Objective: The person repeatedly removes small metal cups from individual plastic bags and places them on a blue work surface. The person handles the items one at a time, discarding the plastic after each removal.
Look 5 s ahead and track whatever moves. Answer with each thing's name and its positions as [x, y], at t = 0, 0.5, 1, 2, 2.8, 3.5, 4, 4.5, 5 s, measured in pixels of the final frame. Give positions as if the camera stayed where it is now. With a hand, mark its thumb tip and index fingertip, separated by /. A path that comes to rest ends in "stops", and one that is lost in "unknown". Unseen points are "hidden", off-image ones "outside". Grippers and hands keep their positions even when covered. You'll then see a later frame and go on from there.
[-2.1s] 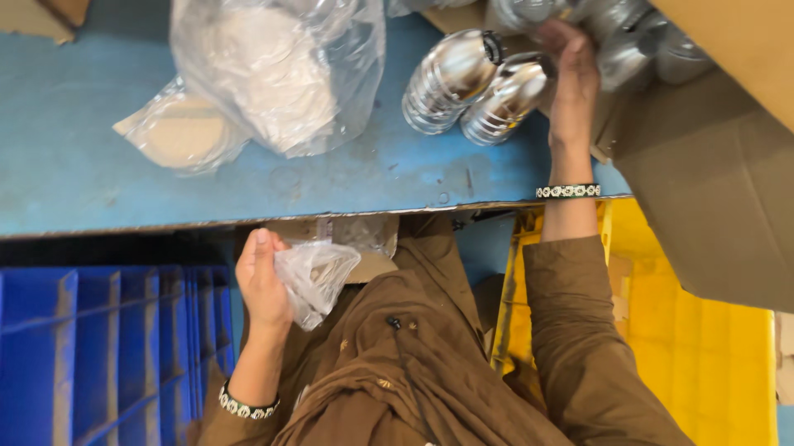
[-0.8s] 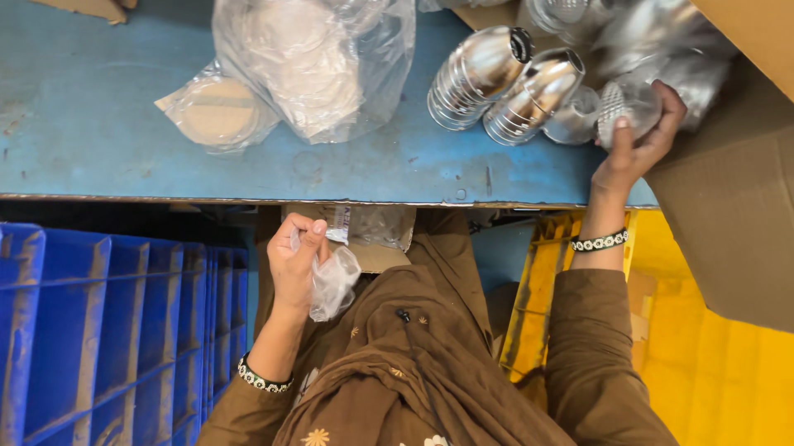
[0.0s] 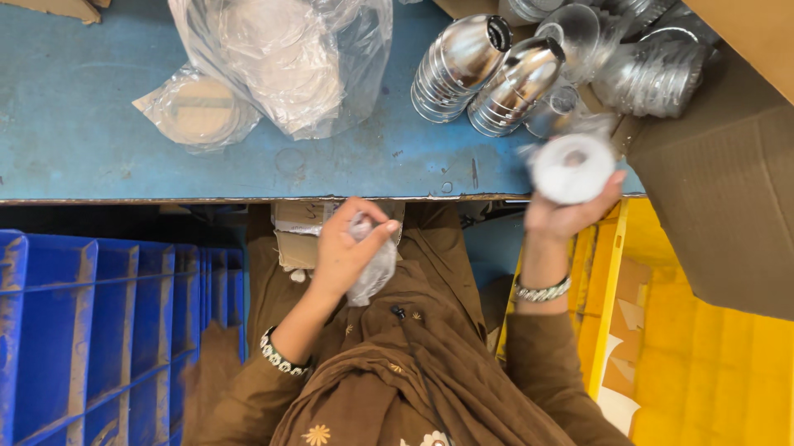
crumpled clear plastic bag: [372, 266] [352, 287] [330, 309] [355, 292] [351, 281] [346, 275] [319, 278] [326, 274] [329, 273]
shiny metal cup: [572, 168] [406, 216] [383, 238] hidden [379, 228] [408, 227] [589, 56] [547, 67] [539, 69]
clear plastic cup bag: [571, 155] [398, 199] [379, 233] [368, 248] [385, 217] [378, 217] [360, 230] [371, 228] [375, 229]
left hand: [393, 228]/[383, 222] [404, 237]/[402, 205] [373, 269]/[372, 270] [384, 247]/[377, 242] [356, 222]/[355, 212] [336, 217]/[335, 214] [290, 211]/[291, 207] [300, 207]/[303, 204] [306, 207]/[309, 206]
right hand: [621, 179]/[590, 142] [422, 235]/[408, 189] [405, 227]/[388, 209] [373, 271]/[370, 264] [398, 251]/[400, 202] [397, 261]/[417, 197] [564, 73]/[623, 31] [523, 89]/[571, 32] [528, 91]/[572, 38]

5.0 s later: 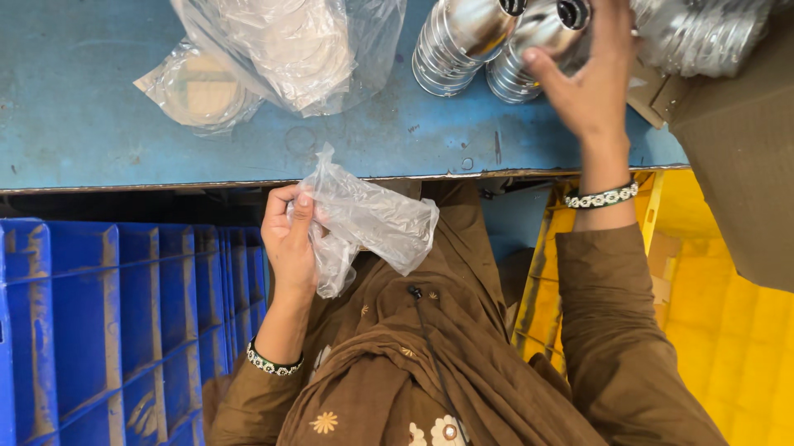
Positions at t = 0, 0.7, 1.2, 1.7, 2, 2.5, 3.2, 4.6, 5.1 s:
crumpled clear plastic bag: [331, 264] [342, 272] [351, 281] [352, 283] [392, 238] [320, 266] [307, 279] [338, 297] [345, 293]
clear plastic cup bag: [377, 217] [374, 246] [391, 259] [398, 263] [423, 273] [392, 281] [376, 292] [377, 288] [386, 288]
shiny metal cup: hidden [579, 76] [565, 105] [583, 110] [440, 182] [397, 212] [413, 207] [394, 219] [406, 211]
clear plastic cup bag: hidden [579, 73] [574, 101] [590, 101] [439, 179] [388, 208] [403, 211] [440, 226] [426, 267]
left hand: [303, 197]/[307, 196] [334, 227]/[324, 212] [356, 234]/[360, 228] [365, 237]/[370, 231] [410, 235]/[403, 206] [404, 233]/[398, 218] [391, 240]/[386, 223] [367, 230]/[370, 227] [375, 219]/[381, 218]
right hand: [540, 57]/outside [562, 91]/[598, 79] [603, 94]/[616, 89] [625, 110]/[619, 114] [484, 171]/[466, 168] [414, 210]/[402, 184] [445, 195]/[423, 180] [467, 198]/[463, 187] [420, 236]/[434, 222]

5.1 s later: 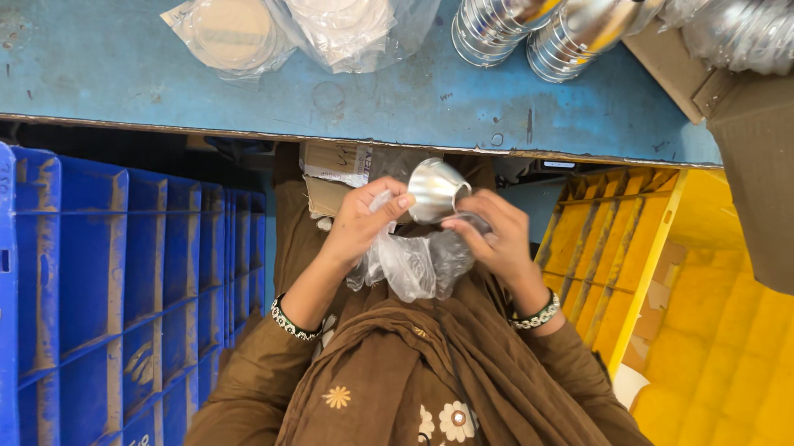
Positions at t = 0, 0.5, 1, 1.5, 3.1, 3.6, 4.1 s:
crumpled clear plastic bag: [365, 266] [358, 268] [375, 216] [429, 194] hidden hidden hidden
clear plastic cup bag: [407, 266] [395, 250] [375, 216] [429, 194] hidden hidden hidden
shiny metal cup: [437, 191] [623, 16] [602, 12] hidden hidden hidden hidden
clear plastic cup bag: [457, 248] [599, 112] [380, 213] [429, 194] hidden hidden hidden
left hand: [403, 196]/[409, 195] [376, 191]/[379, 189] [342, 156]/[353, 154] [437, 226]/[446, 184] [415, 187]/[415, 168] [412, 198]/[415, 184] [416, 203]/[422, 195]
right hand: [448, 218]/[463, 205] [639, 43]/[663, 30] [373, 209]/[381, 196] [432, 180]/[428, 169] [685, 211]/[695, 196] [733, 184]/[745, 176] [749, 60]/outside

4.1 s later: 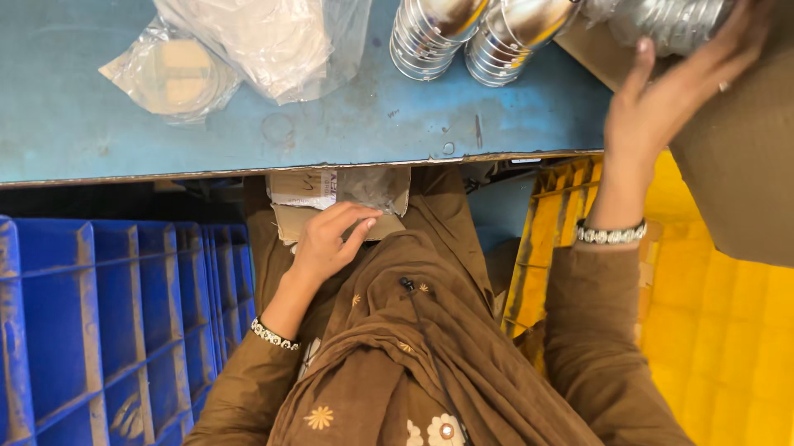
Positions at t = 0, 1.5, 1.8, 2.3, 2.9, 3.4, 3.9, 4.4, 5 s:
shiny metal cup: hidden [413, 201] [391, 217] [380, 225] [382, 228] [368, 221] [363, 218] [374, 221] [379, 221]
clear plastic cup bag: hidden [413, 193] [390, 212] [380, 220] [388, 215] [374, 210] [374, 211] [397, 222] [404, 219]
left hand: [372, 222]/[376, 213] [414, 226]/[387, 170] [377, 223]/[376, 190] [360, 224]/[366, 195] [345, 218]/[370, 196] [373, 230]/[356, 196] [369, 229]/[347, 196] [389, 243]/[370, 205] [371, 235]/[357, 203]
right hand: [658, 46]/[728, 15] [421, 238]/[456, 212] [412, 229]/[414, 218] [395, 202]/[397, 191] [407, 189]/[408, 181] [397, 211]/[388, 206] [408, 205]/[398, 205] [404, 207]/[389, 210] [414, 209]/[396, 203]

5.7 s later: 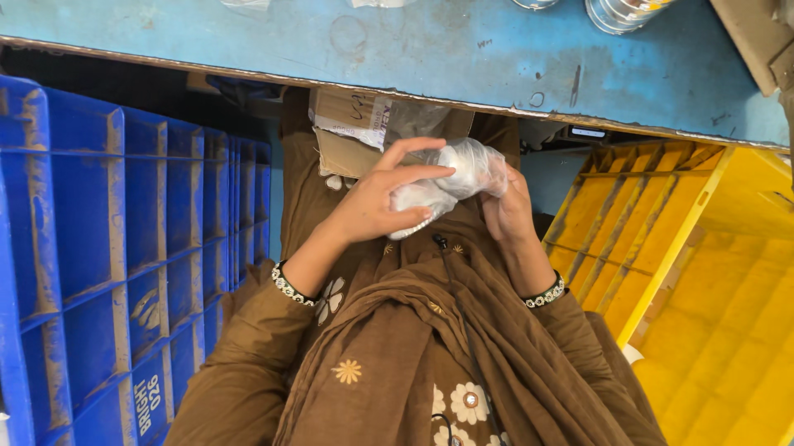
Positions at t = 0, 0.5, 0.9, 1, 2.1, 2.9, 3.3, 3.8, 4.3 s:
shiny metal cup: [464, 168] [508, 157] [570, 179] [630, 133] hidden hidden hidden hidden hidden
clear plastic cup bag: [476, 171] [442, 146] [438, 133] [442, 132] [446, 142] hidden hidden hidden hidden
shiny metal cup: hidden [371, 187] [359, 176] [361, 175] [370, 183] [356, 171] [407, 176] [416, 168] [411, 176]
clear plastic cup bag: hidden [371, 187] [359, 176] [361, 175] [370, 183] [356, 171] [407, 176] [417, 164] [413, 171]
left hand: [424, 213]/[445, 170] [340, 166]/[397, 134] [325, 152]/[379, 117] [329, 153]/[383, 119] [342, 162]/[390, 132] [335, 146]/[374, 127] [375, 148]/[412, 140] [395, 162]/[412, 130] [407, 182]/[417, 142]
right hand: [489, 172]/[475, 156] [531, 157]/[508, 142] [635, 162]/[580, 137] [695, 144]/[656, 101] outside [417, 157]/[418, 148] [396, 151]/[387, 148] [449, 160]/[445, 149] [394, 215]/[409, 179]

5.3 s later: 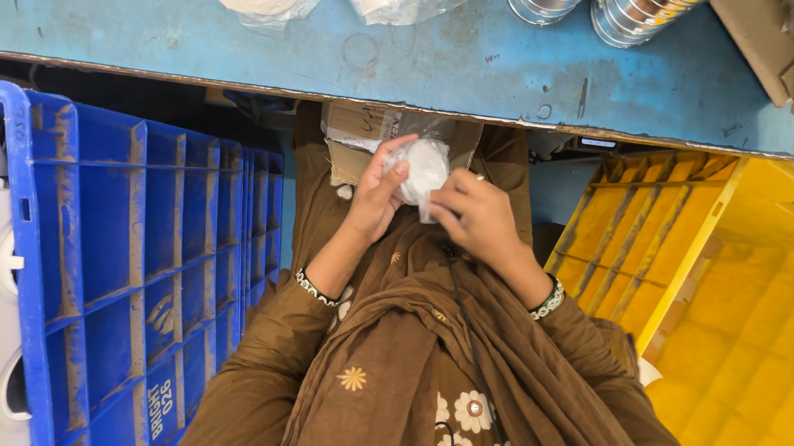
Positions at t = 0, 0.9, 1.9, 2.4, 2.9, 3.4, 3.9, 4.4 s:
shiny metal cup: [419, 171] [453, 178] [561, 146] hidden hidden hidden hidden hidden
clear plastic cup bag: [423, 177] [477, 180] [415, 144] [424, 152] [433, 158] [411, 198] hidden hidden
plastic-wrapped dimpled cup: hidden [407, 199] [358, 170] [367, 178] [374, 180] [376, 169] [378, 174] [391, 178]
left hand: [402, 162]/[411, 136] [416, 172]/[424, 167] [356, 136]/[353, 134] [367, 148]/[365, 145] [379, 151]/[376, 147] [377, 141]/[376, 127] [377, 146]/[380, 134] [376, 144]/[391, 141]
right hand: [432, 208]/[434, 198] [493, 178]/[479, 167] [534, 188]/[566, 124] outside outside/[770, 45] [407, 194]/[403, 177] [396, 97]/[400, 74] [409, 149]/[411, 144]

